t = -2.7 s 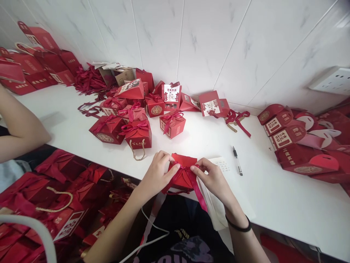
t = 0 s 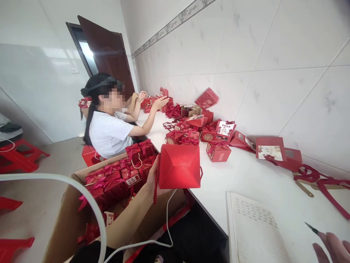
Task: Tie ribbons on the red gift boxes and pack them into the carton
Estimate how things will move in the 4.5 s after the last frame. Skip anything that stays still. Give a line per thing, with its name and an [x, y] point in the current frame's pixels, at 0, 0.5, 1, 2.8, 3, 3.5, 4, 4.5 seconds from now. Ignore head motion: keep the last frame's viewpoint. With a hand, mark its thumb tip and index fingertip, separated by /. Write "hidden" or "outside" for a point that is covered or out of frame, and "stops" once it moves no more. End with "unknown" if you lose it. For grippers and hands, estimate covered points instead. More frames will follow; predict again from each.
red gift box with ribbon and red cord handle: hidden [165, 167] [179, 173] hidden hidden hidden hidden hidden
black and clear pen: hidden hidden [205, 172] outside outside [299, 222] [297, 220] [300, 222]

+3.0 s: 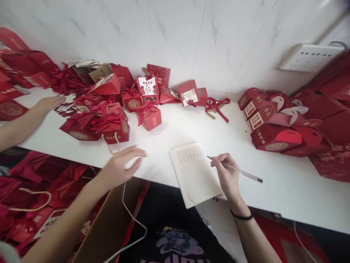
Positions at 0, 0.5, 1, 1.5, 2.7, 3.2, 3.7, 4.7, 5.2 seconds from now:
black and clear pen: [235, 169] [215, 152] [217, 152] [219, 151] [219, 151] [218, 152] [235, 148] [222, 152] [222, 152]
left hand: [143, 159]/[148, 157] [200, 146]/[198, 144] [200, 147]/[198, 144] [200, 147]/[198, 144] [200, 148]/[199, 144] [200, 148]/[199, 144] [201, 148]/[199, 143] [175, 124]/[176, 127] [175, 125]/[176, 128]
right hand: [213, 156]/[217, 161] [196, 149]/[201, 152] [198, 148]/[205, 155] [199, 149]/[205, 155] [198, 150]/[205, 155] [199, 150]/[205, 155] [212, 138]/[216, 145] [129, 182]/[132, 174] unknown

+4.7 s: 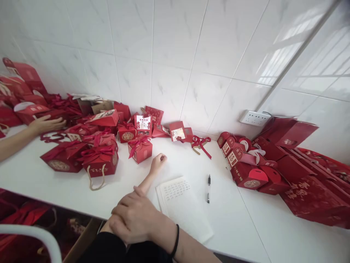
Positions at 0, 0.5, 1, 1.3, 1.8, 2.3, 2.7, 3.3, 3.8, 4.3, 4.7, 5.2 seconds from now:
small red gift box with ribbon bow: [141, 150] [141, 150] [141, 150] [141, 150] [141, 150] [141, 149] [139, 172] [147, 202] stops
left hand: [166, 158]/[166, 161] [165, 159]/[166, 162] [169, 162]/[169, 163] [169, 163]/[170, 163] [169, 163]/[170, 164] [144, 149]/[137, 136] [140, 176]/[137, 153] [149, 195]/[151, 195] [149, 193]/[151, 183] [150, 191]/[147, 194] [143, 188]/[145, 186] [133, 192]/[133, 193]

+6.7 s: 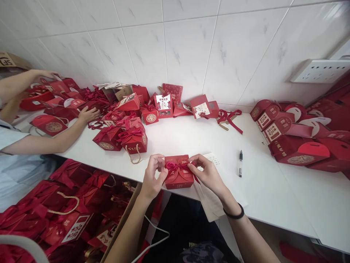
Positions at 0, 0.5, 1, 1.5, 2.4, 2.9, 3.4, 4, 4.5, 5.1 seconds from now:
left hand: [166, 167]/[165, 161] [168, 163]/[165, 171] [166, 165]/[168, 163] [168, 165]/[169, 163] [169, 165]/[169, 170] [172, 172]/[169, 165] [168, 161]/[167, 171] [170, 162]/[170, 160] [178, 163]/[179, 164] [178, 165]/[179, 166]
right hand: [188, 162]/[188, 163] [189, 159]/[195, 170] [176, 163]/[174, 162] [175, 166]/[173, 167] [176, 166]/[176, 162] [190, 154]/[189, 155] [189, 158]/[190, 164] [188, 158]/[187, 158] [189, 157]/[185, 154] [188, 160]/[185, 157]

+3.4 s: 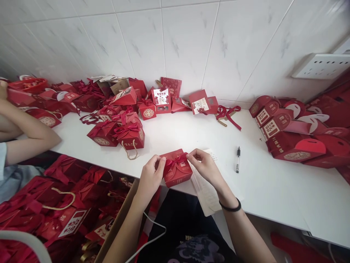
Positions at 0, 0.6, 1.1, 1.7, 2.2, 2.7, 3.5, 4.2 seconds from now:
left hand: [165, 157]/[163, 167] [167, 158]/[167, 156] [174, 159]/[176, 160] [174, 161]/[176, 162] [180, 161]/[176, 163] [181, 159]/[177, 162] [174, 163]/[174, 164] [174, 163]/[173, 165]
right hand: [186, 154]/[187, 160] [185, 154]/[184, 154] [187, 153]/[182, 150] [185, 156]/[182, 153] [191, 149]/[185, 150] [190, 163]/[190, 163] [192, 168]/[198, 179] [196, 174]/[204, 186]

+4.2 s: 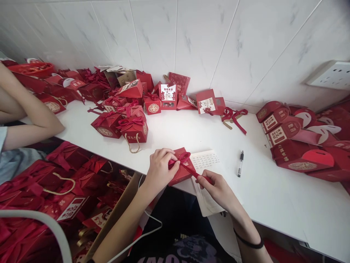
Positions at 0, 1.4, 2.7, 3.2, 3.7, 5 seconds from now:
left hand: [177, 160]/[176, 163] [168, 157]/[164, 164] [176, 162]/[176, 163] [177, 161]/[177, 162] [177, 159]/[176, 162] [179, 159]/[178, 160]
right hand: [199, 174]/[205, 186] [164, 179]/[161, 173] [170, 185]/[162, 184] [200, 152]/[194, 152] [194, 162]/[197, 170] [191, 173]/[190, 186]

